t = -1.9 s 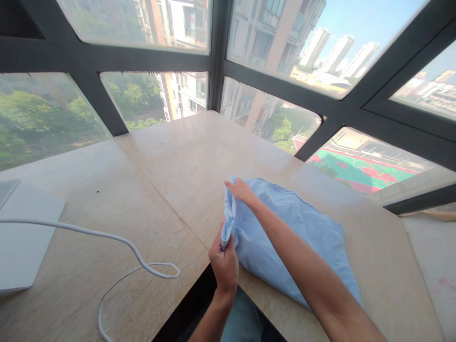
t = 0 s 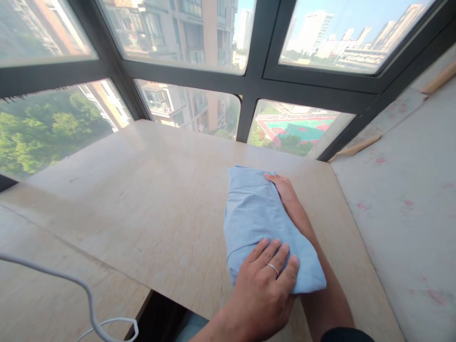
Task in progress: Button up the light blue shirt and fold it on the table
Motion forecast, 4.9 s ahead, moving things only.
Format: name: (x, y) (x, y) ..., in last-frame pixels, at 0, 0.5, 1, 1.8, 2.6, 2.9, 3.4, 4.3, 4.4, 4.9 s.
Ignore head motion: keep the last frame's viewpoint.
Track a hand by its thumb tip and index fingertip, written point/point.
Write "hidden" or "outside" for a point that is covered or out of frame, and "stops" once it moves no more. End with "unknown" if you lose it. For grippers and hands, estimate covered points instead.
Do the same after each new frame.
light blue garment: (264, 225) (269, 230) (265, 230) (270, 231) (265, 236) (264, 234) (267, 237) (268, 243) (268, 242) (268, 247)
left hand: (292, 286)/(300, 261) (306, 288)/(308, 270) (296, 301)/(298, 272) (305, 320)/(327, 301) (234, 273)/(255, 255) (232, 276)/(248, 263) (250, 283)/(260, 272) (247, 294)/(255, 283) (238, 286)/(242, 269) (237, 295)/(244, 301)
right hand: (264, 175)/(265, 179) (282, 192)/(284, 195) (283, 195)/(284, 199) (294, 226)/(300, 207) (267, 209)/(270, 198) (270, 207)/(273, 197) (257, 186)/(264, 169) (246, 181)/(252, 179) stops

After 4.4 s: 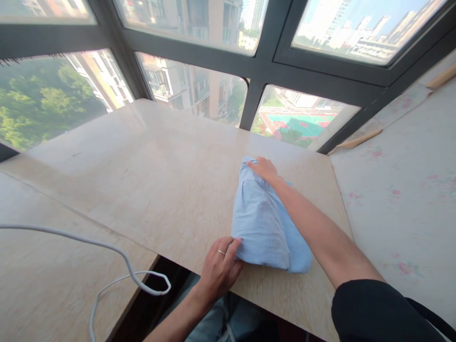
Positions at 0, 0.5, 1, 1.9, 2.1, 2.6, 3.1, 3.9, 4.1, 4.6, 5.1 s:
left hand: (237, 254)/(241, 240) (236, 260)/(241, 266) (230, 270)/(237, 263) (273, 237)/(270, 214) (271, 238)/(269, 217) (270, 238)/(268, 217) (270, 237)/(268, 216) (269, 237)/(268, 216) (269, 238)/(268, 217) (270, 241)/(270, 218) (264, 239)/(264, 218)
right hand: (248, 163)/(254, 165) (247, 165)/(252, 167) (238, 180)/(242, 167) unknown

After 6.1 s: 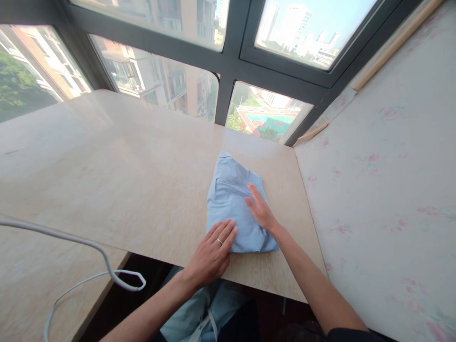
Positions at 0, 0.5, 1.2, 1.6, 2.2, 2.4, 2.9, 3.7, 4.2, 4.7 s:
left hand: (225, 252)/(239, 231) (215, 249)/(234, 226) (230, 247)/(234, 224) (208, 236)/(228, 224) (197, 243)/(216, 230) (213, 214)/(218, 211) (228, 200)/(228, 186) (231, 221)/(231, 205) (227, 240)/(228, 215) (223, 248)/(226, 221)
right hand: (246, 201)/(245, 185) (267, 244)/(259, 232) (265, 239)/(264, 223) (285, 244)/(274, 226) (266, 230)/(265, 212) (236, 211)/(243, 193) (230, 205)/(234, 192) (214, 172)/(209, 169) (215, 169)/(209, 166) (216, 166)/(217, 158)

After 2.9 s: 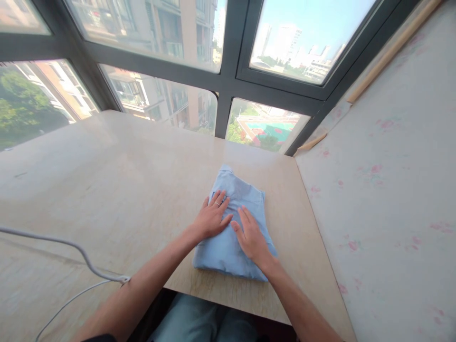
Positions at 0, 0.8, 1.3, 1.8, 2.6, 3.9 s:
left hand: (231, 216)/(230, 200) (234, 240)/(233, 222) (231, 261)/(231, 233) (227, 270)/(229, 240) (207, 282)/(218, 259) (204, 286)/(216, 263)
right hand: (233, 222)/(236, 207) (216, 187)/(210, 184) (216, 184)/(211, 180) (217, 180)/(218, 171) (233, 178)/(237, 187) (246, 186)/(249, 186)

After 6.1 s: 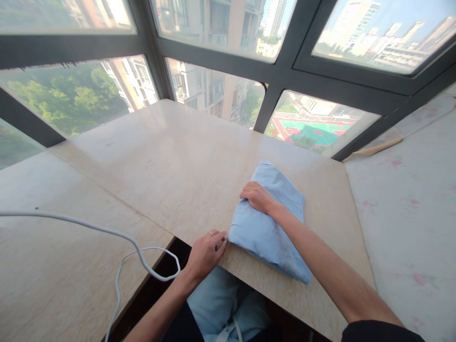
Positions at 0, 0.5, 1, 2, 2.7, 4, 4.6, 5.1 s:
light blue garment: (267, 223) (268, 223) (268, 224) (274, 223) (274, 223) (270, 221) (272, 225) (291, 235)
left hand: (224, 240)/(229, 236) (225, 241)/(229, 246) (224, 244)/(228, 244) (269, 235)/(263, 209) (260, 243)/(257, 217) (258, 199)/(251, 186) (246, 224)/(234, 208) (276, 248)/(264, 218)
right hand: (245, 196)/(241, 201) (246, 196)/(241, 201) (245, 195)/(241, 199) (252, 176)/(253, 169) (255, 181)/(257, 171) (285, 213)/(287, 203) (299, 244)/(311, 225) (292, 274)/(302, 251)

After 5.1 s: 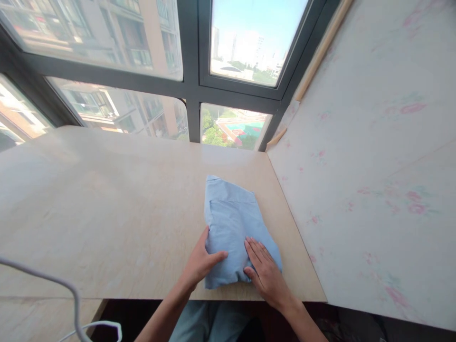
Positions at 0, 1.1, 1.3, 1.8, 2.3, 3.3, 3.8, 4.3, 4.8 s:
light blue garment: (237, 231) (272, 220) (272, 220) (273, 224) stops
left hand: (226, 250)/(213, 226) (270, 282)/(269, 244) (269, 296)/(269, 255) (284, 260)/(281, 230) (283, 266)/(281, 234) (180, 231)/(184, 230) (177, 234)/(180, 235) (177, 239)/(181, 240) (178, 239)/(181, 241)
right hand: (245, 267)/(245, 242) (277, 249)/(278, 231) (275, 258)/(282, 238) (263, 201)/(267, 187) (251, 187)/(258, 181) (209, 235)/(213, 256) (212, 231)/(209, 248) (210, 232)/(206, 246) (209, 232)/(205, 245)

